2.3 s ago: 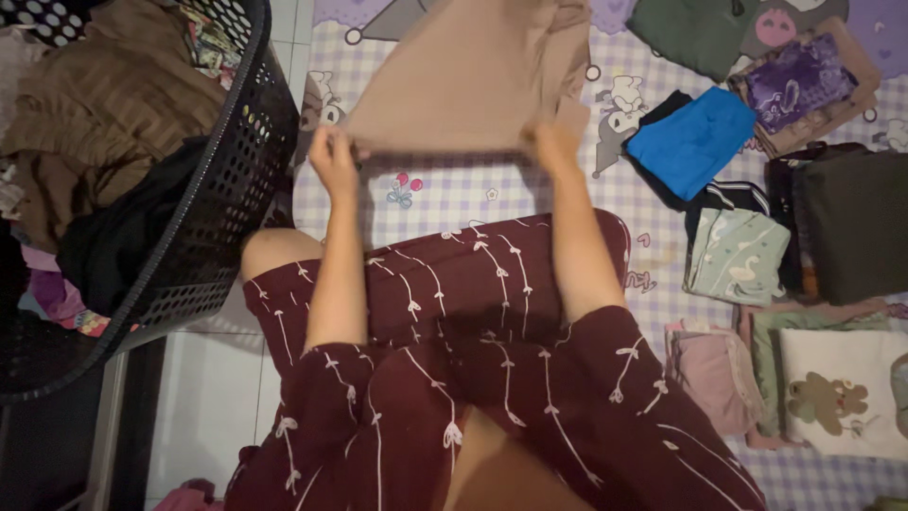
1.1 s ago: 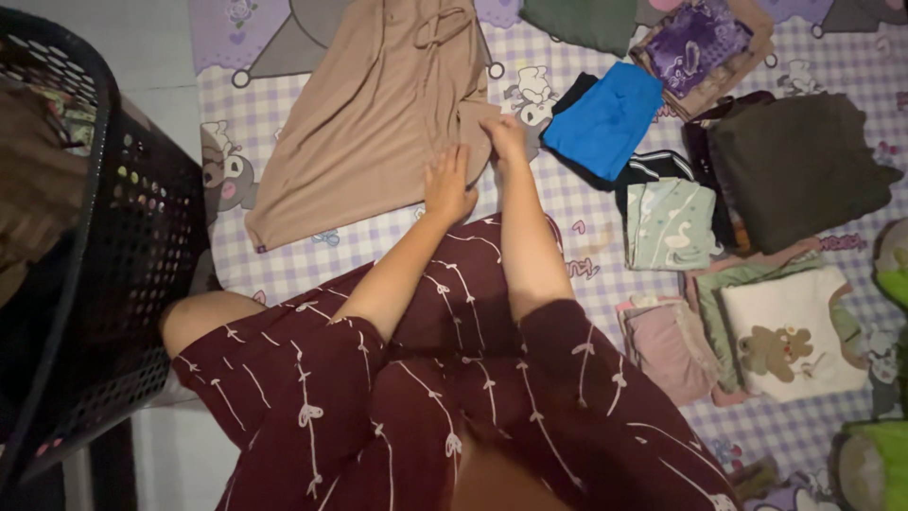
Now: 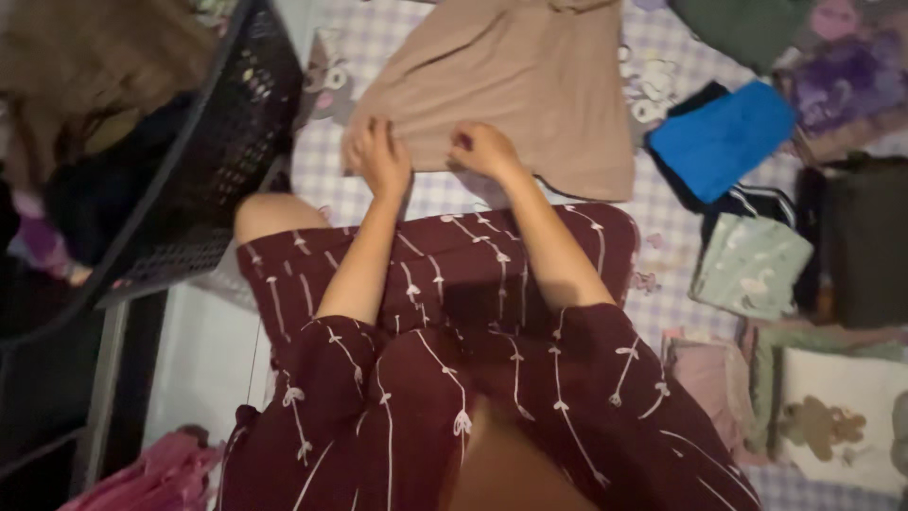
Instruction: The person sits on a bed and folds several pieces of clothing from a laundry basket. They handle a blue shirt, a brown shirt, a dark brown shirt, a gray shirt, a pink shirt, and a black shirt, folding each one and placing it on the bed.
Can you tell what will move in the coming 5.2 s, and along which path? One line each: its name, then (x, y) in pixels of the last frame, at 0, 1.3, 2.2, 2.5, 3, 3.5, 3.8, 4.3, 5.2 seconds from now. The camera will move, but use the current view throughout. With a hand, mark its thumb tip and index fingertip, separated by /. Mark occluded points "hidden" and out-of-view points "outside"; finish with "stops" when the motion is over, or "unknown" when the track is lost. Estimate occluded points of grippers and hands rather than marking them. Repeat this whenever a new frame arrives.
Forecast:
light tan garment: (511, 85) (558, 79) (567, 18) (544, 20) (565, 50) (567, 46) (552, 62) (536, 81) (546, 52)
left hand: (402, 142)/(386, 122) (535, 139)/(530, 124) (502, 148)/(495, 127) (548, 161)/(550, 126) (513, 152)/(533, 135) (530, 154)/(540, 142) (526, 124)/(524, 138) (504, 124)/(515, 144) (513, 95)/(511, 78)
right hand: (451, 155)/(458, 144) (594, 145)/(611, 134) outside outside (587, 110)/(604, 94) (548, 169)/(542, 135) (538, 188)/(525, 179) (569, 118)/(556, 100) (547, 78)/(550, 84)

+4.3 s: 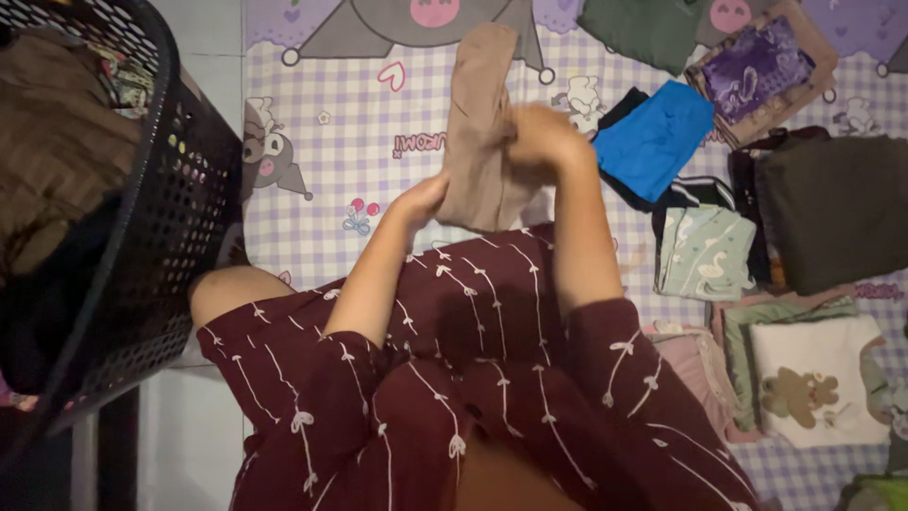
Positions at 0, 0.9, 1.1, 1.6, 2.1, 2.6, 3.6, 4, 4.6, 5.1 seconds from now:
light tan garment: (480, 128) (483, 101) (467, 134) (453, 145) (446, 50) (437, 151) (811, 89) (799, 85) (758, 102) (758, 102)
left hand: (457, 167)/(472, 182) (461, 137)/(456, 121) (449, 168)/(453, 154) (421, 133)/(431, 130) (405, 84)/(401, 75) (404, 160)/(388, 160) (845, 68)/(851, 39) (806, 68)/(793, 43) (706, 64)/(711, 56) (260, 166)/(260, 148)
right hand: (517, 157)/(502, 141) (490, 117)/(494, 121) (477, 136)/(478, 137) (478, 131)/(488, 106) (484, 96)/(509, 52) (456, 161)/(477, 138) (906, 113)/outside (880, 104)/(907, 103) (736, 69)/(739, 63) (277, 149)/(273, 144)

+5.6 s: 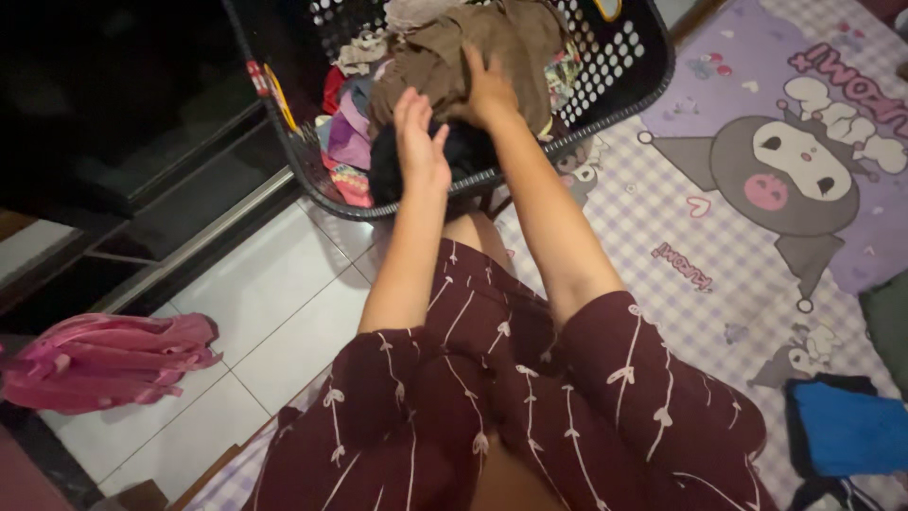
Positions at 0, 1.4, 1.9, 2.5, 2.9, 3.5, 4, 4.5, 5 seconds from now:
dark brown garment: (475, 64) (652, 204) (711, 255) (659, 230) (658, 236) (658, 254) (651, 264) (605, 254) (681, 270)
left hand: (419, 100)/(413, 86) (667, 337)/(665, 313) (770, 200)/(761, 180) (658, 277)/(650, 252) (654, 229)/(658, 236) (690, 294)/(700, 280) (668, 310)/(666, 305) (612, 210)/(600, 197) (621, 210)/(635, 229)
right hand: (458, 106)/(468, 52) (721, 268)/(757, 244) (773, 288)/(812, 282) (702, 271)/(702, 273) (687, 267)/(688, 263) (665, 262)/(672, 254) (661, 259)/(668, 251) (660, 263)/(653, 256) (789, 307)/(804, 293)

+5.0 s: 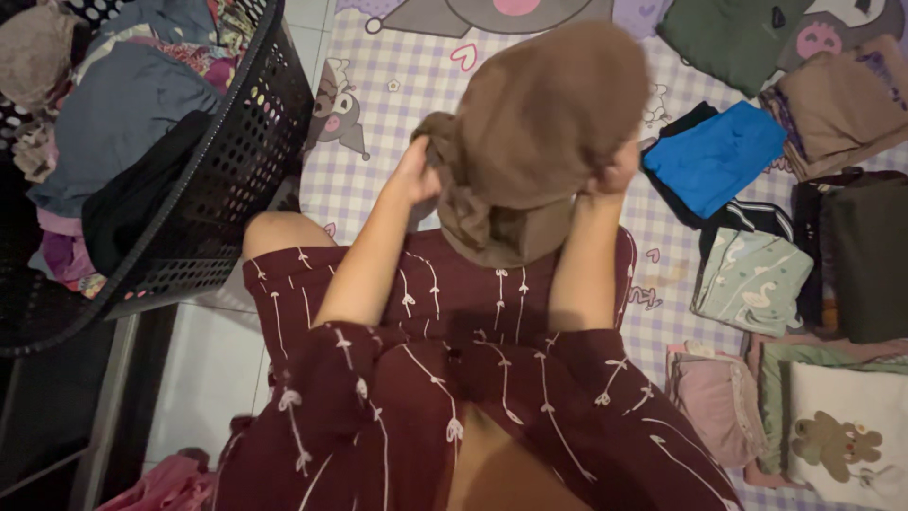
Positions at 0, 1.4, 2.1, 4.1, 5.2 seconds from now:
dark brown garment: (532, 135) (480, 114) (479, 105) (508, 120) (491, 136)
left hand: (428, 133)/(457, 137) (442, 138)/(431, 99) (448, 136)/(438, 101) outside (377, 70)/(382, 64)
right hand: (597, 122)/(599, 100) (488, 159)/(495, 125) (540, 129)/(540, 114) (699, 22)/(730, 10) (616, 96)/(614, 63)

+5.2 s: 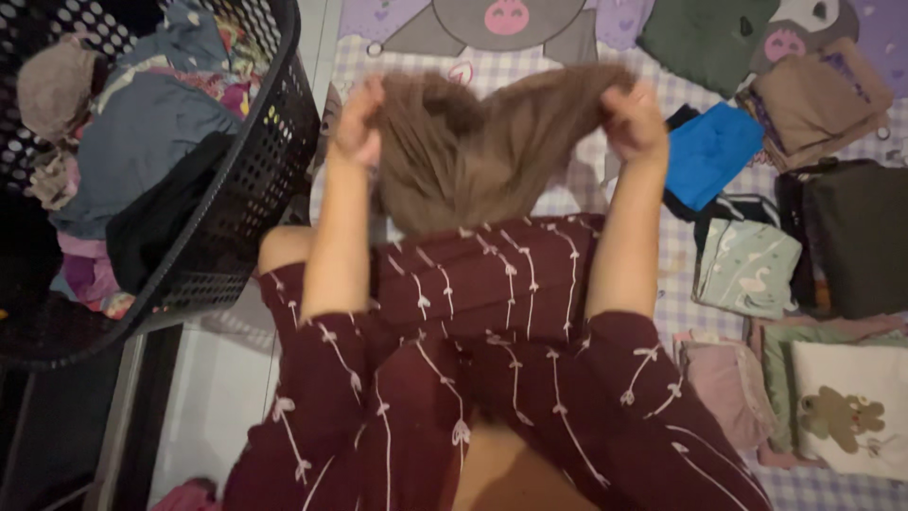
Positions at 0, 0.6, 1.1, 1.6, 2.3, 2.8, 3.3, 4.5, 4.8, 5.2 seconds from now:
dark brown garment: (482, 149) (502, 97) (524, 110) (527, 107) (521, 117) (539, 127) (494, 101) (493, 101) (492, 100) (486, 103)
left hand: (371, 93)/(376, 87) (368, 51)/(360, 18) (356, 41)/(349, 17) (304, 10)/outside (383, 60)/(374, 31) (240, 20)/outside (389, 61)/(355, 42) (462, 181)/(465, 172) (413, 173)/(425, 162) (394, 169)/(406, 160)
right hand: (599, 104)/(595, 74) (644, 73)/(659, 34) (714, 42)/(736, 6) (776, 27)/outside (676, 63)/(716, 9) (861, 62)/(862, 19) (607, 54)/(634, 44) (499, 192)/(500, 160) (581, 149)/(583, 138) (570, 148)/(571, 132)

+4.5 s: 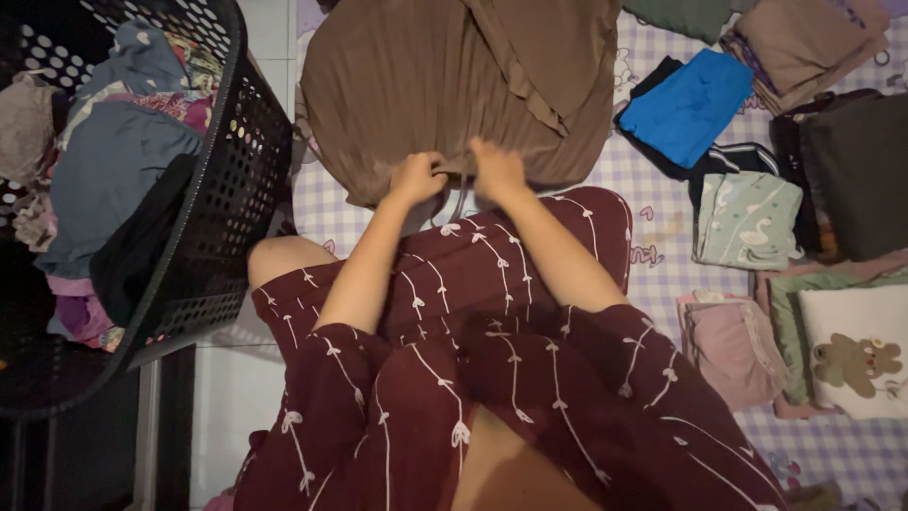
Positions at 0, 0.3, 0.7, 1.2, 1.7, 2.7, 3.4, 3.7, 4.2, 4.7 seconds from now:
dark brown garment: (461, 85) (460, 85) (453, 90) (443, 95) (432, 95) (432, 120) (452, 133) (496, 2) (537, 93) (520, 104)
left hand: (440, 175)/(442, 164) (388, 174)/(400, 159) (366, 174)/(378, 163) (487, 213)/(475, 149) (447, 186)/(451, 169) (230, 221)/(238, 213) (295, 50)/(284, 35) outside (303, 164)/(309, 172) (319, 193)/(328, 188)
right hand: (481, 181)/(478, 147) (561, 124)/(562, 112) (549, 125)/(549, 108) (478, 180)/(493, 176) (504, 180)/(502, 161) (636, 65)/(633, 58) (595, 73)/(602, 68) unknown

